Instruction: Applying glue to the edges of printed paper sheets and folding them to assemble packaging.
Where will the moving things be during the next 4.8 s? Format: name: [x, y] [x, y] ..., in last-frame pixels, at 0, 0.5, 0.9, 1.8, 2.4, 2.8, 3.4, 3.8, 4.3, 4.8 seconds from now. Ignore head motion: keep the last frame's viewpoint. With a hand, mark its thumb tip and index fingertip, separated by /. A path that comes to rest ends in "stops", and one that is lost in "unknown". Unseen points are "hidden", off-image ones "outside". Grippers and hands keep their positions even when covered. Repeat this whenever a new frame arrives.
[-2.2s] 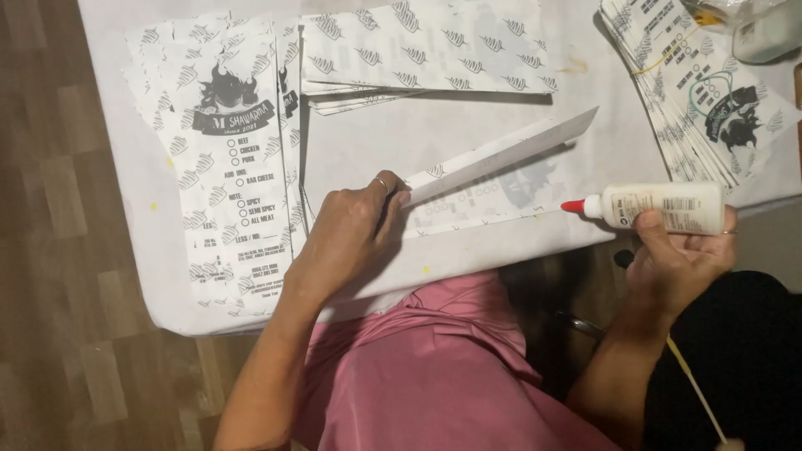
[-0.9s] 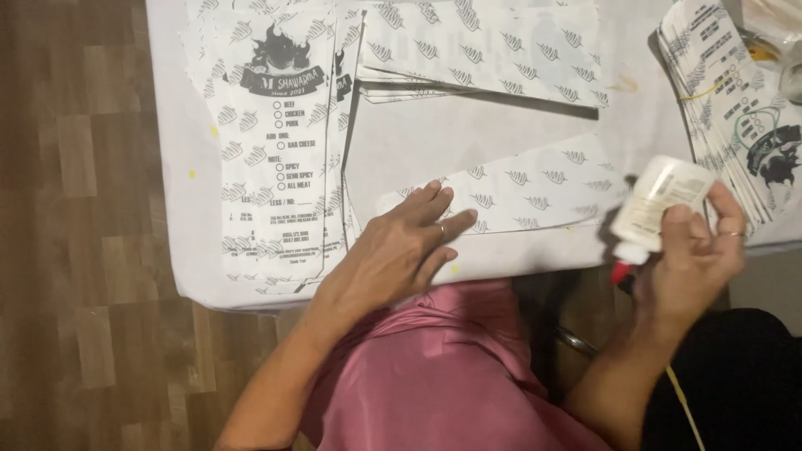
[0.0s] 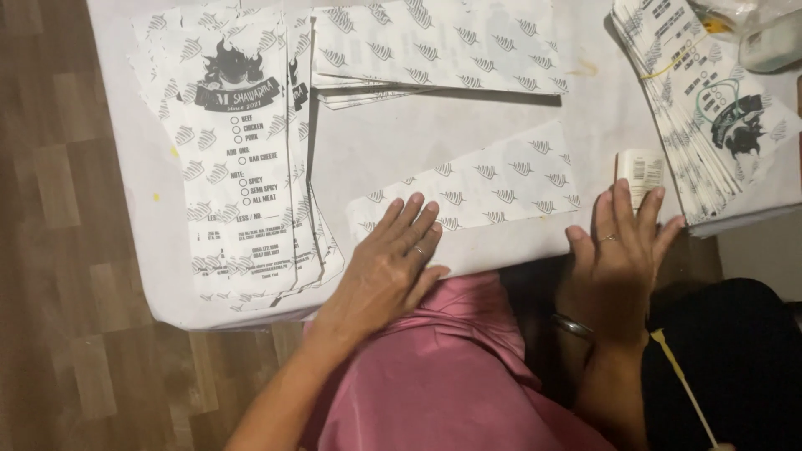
white glue bottle with red tip: [640, 178] [640, 178] [640, 178] [674, 213] [593, 216] [672, 217] [510, 217] [424, 223] [632, 194] [631, 193]
printed shawarma paper wrapper: [474, 188] [426, 225] [236, 151] [239, 165] stops
printed shawarma paper wrapper: [441, 45] [437, 44] [453, 95] [472, 185] [485, 184] [486, 182] [472, 176] [468, 170] [465, 190] [474, 184]
left hand: [453, 268]/[444, 228] [388, 274]/[375, 241] [244, 228]/[212, 219] [411, 239]/[422, 215] [412, 200]/[405, 208] [409, 195]/[399, 204] [392, 175]/[393, 187] [389, 175]/[393, 187] [415, 250]/[426, 225] [418, 250]/[431, 223]
right hand: [574, 231]/[601, 197] [517, 105]/[517, 72] [505, 130]/[483, 122] [658, 219]/[688, 197] [579, 220]/[615, 209] [653, 214]/[707, 204] [488, 229]/[532, 205] [414, 235]/[443, 214] [636, 184]/[653, 162] [455, 280]/[467, 208]

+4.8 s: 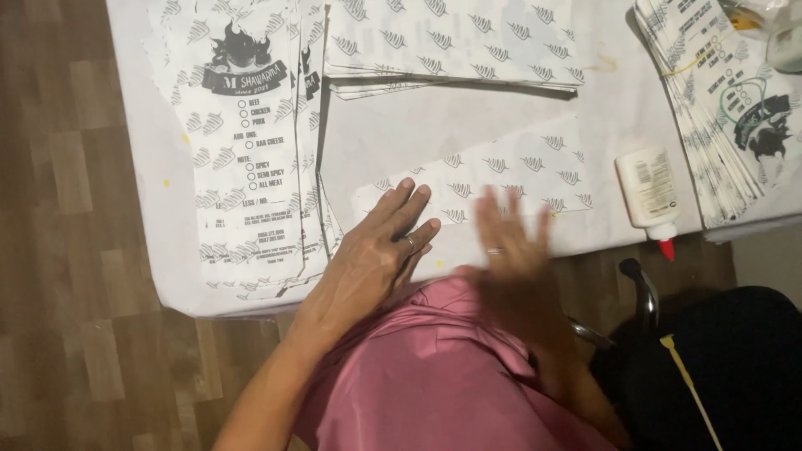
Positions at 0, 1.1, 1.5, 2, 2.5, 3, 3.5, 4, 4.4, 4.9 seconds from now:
white glue bottle with red tip: [648, 193] [648, 193] [642, 180] [682, 212] [565, 213] [687, 208] [547, 207] [433, 209] [660, 180] [650, 186]
printed shawarma paper wrapper: [482, 179] [244, 143] [249, 159] stops
printed shawarma paper wrapper: [454, 40] [467, 115] [472, 178] [477, 178] [489, 175] [492, 175] [485, 166] [478, 159] [470, 180] [479, 175]
left hand: [423, 246]/[438, 219] [237, 217]/[204, 200] [432, 231]/[430, 200] [426, 220]/[427, 204] [412, 188]/[406, 199] [411, 184]/[402, 197] [398, 168]/[398, 177] [390, 166]/[395, 176] [436, 255]/[436, 208] [445, 265]/[441, 207]
right hand: [460, 277]/[475, 205] [532, 141]/[495, 132] [642, 192]/[663, 169] [658, 220]/[692, 203] [551, 219]/[582, 211] [663, 206]/[724, 185] [519, 220]/[567, 201] [414, 224]/[444, 204] [662, 177]/[680, 165] [463, 270]/[485, 199]

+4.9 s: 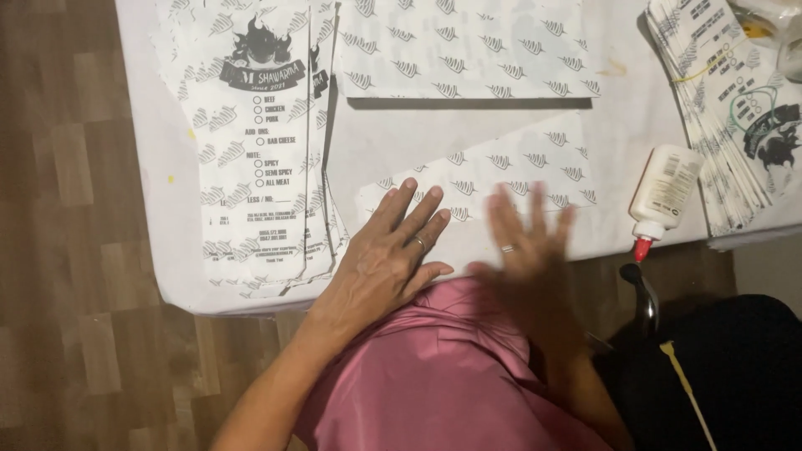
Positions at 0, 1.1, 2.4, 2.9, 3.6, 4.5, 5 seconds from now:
white glue bottle with red tip: [663, 193] [663, 193] [675, 227] [630, 220] [641, 213] [566, 202] [667, 178]
printed shawarma paper wrapper: [486, 178] [253, 160] [260, 159] stops
printed shawarma paper wrapper: [466, 49] [478, 169] [489, 182] [499, 178] [495, 178] [484, 182] [484, 186]
left hand: [450, 268]/[447, 210] [273, 212]/[267, 207] [442, 212]/[422, 213] [429, 186]/[413, 193] [423, 180]/[410, 191] [434, 227]/[416, 202] [441, 254]/[449, 218]
right hand: [468, 274]/[491, 202] [513, 201]/[495, 175] [659, 244]/[689, 231] [620, 223]/[695, 220] [632, 218]/[670, 201] [564, 210]/[567, 206] [615, 193]/[652, 171]

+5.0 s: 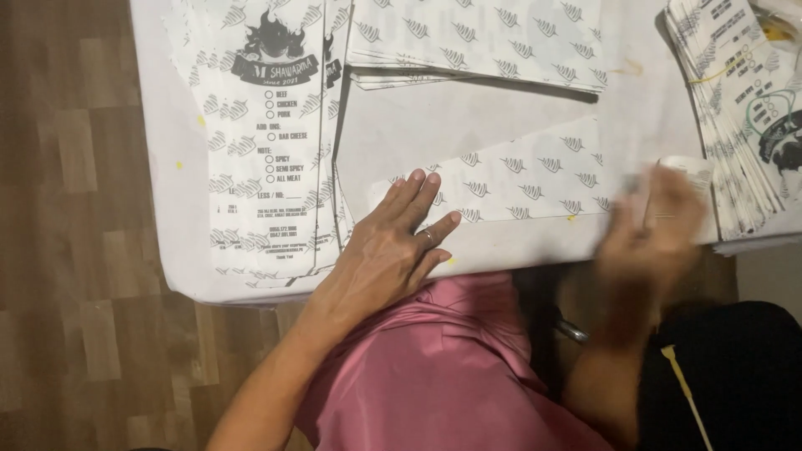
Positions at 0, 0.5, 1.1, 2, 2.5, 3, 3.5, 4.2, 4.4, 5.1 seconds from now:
white glue bottle with red tip: [680, 178] [680, 199] [680, 199] [670, 208] [626, 225] [678, 221] [698, 219] [493, 213] [457, 211] [680, 178]
printed shawarma paper wrapper: [495, 182] [494, 181] [273, 124] [271, 143] stops
printed shawarma paper wrapper: [476, 38] [476, 38] [478, 28] [494, 172] [504, 182] [513, 179] [515, 178] [507, 163] [508, 163] [503, 181]
left hand: [449, 249]/[458, 212] [473, 281]/[462, 212] [270, 199]/[258, 196] [448, 206]/[449, 176] [447, 196]/[436, 200] [442, 187]/[430, 186] [439, 182]/[425, 186] [423, 161]/[418, 174] [424, 165]/[419, 177] [448, 256]/[460, 215]
right hand: [627, 192]/[666, 171] [579, 231]/[618, 199] [509, 97]/[516, 40] [656, 217]/[692, 196] [605, 236]/[653, 235] [652, 224]/[716, 207] [678, 215]/[740, 207] [479, 226]/[519, 209] [443, 225]/[479, 204] [622, 192]/[660, 168]

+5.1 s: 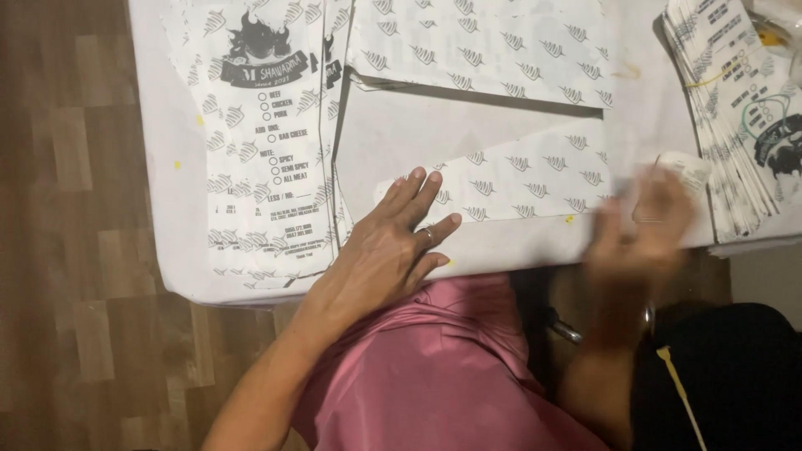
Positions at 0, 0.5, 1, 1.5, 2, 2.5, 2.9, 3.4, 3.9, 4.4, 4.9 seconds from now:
white glue bottle with red tip: [677, 179] [676, 199] [676, 199] [676, 199] [672, 200] [651, 230] [577, 223] [728, 234] [630, 222] [485, 221] [661, 208]
printed shawarma paper wrapper: [501, 182] [507, 178] [381, 157] [265, 150] stops
printed shawarma paper wrapper: [480, 49] [480, 49] [480, 49] [498, 164] [507, 183] [515, 182] [521, 177] [524, 179] [520, 177] [504, 166] [504, 184]
left hand: [446, 257]/[458, 215] [476, 286]/[461, 213] [318, 248]/[298, 209] [349, 206]/[336, 183] [454, 223]/[451, 192] [440, 194]/[433, 197] [442, 187]/[431, 197] [440, 185]/[432, 196] [431, 179]/[427, 183] [423, 162]/[423, 169] [452, 253]/[451, 205]
right hand: [620, 193]/[658, 169] [595, 235]/[634, 204] [567, 107]/[575, 76] [542, 188]/[516, 176] [647, 216]/[686, 210] [627, 235]/[666, 216] [552, 228]/[593, 230] [705, 220]/[766, 223] [615, 221]/[691, 210] [464, 230]/[501, 213] [668, 196]/[705, 198]

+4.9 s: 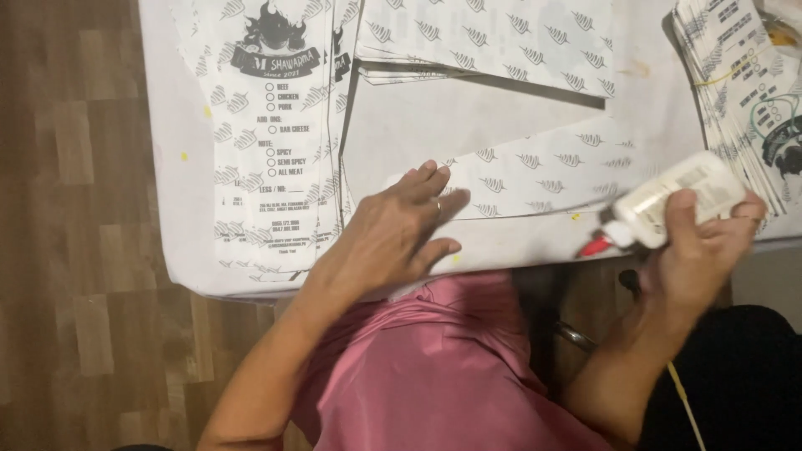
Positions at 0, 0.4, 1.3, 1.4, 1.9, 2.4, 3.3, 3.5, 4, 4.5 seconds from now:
white glue bottle with red tip: [673, 203] [691, 213] [691, 213] [691, 213] [691, 213] [686, 206] [584, 215] [600, 212] [726, 215] [617, 205]
printed shawarma paper wrapper: [516, 175] [513, 173] [478, 198] [398, 156] [260, 139] stops
printed shawarma paper wrapper: [486, 38] [486, 38] [486, 38] [486, 38] [507, 153] [517, 175] [528, 172] [533, 168] [544, 164] [534, 165]
left hand: [462, 245]/[462, 197] [463, 248]/[469, 205] [419, 254]/[418, 214] [344, 223]/[327, 188] [353, 192]/[334, 166] [447, 224]/[462, 188] [440, 197]/[441, 189] [441, 175]/[429, 186] [449, 174]/[436, 189] [435, 163]/[429, 176]
right hand: [679, 192]/[718, 194] [567, 212]/[608, 175] [621, 120]/[625, 104] [565, 98]/[573, 70] [539, 184]/[518, 173] [665, 222]/[718, 197] [543, 225]/[592, 212] [572, 217]/[608, 206] [702, 203]/[748, 201] [601, 210]/[617, 207]

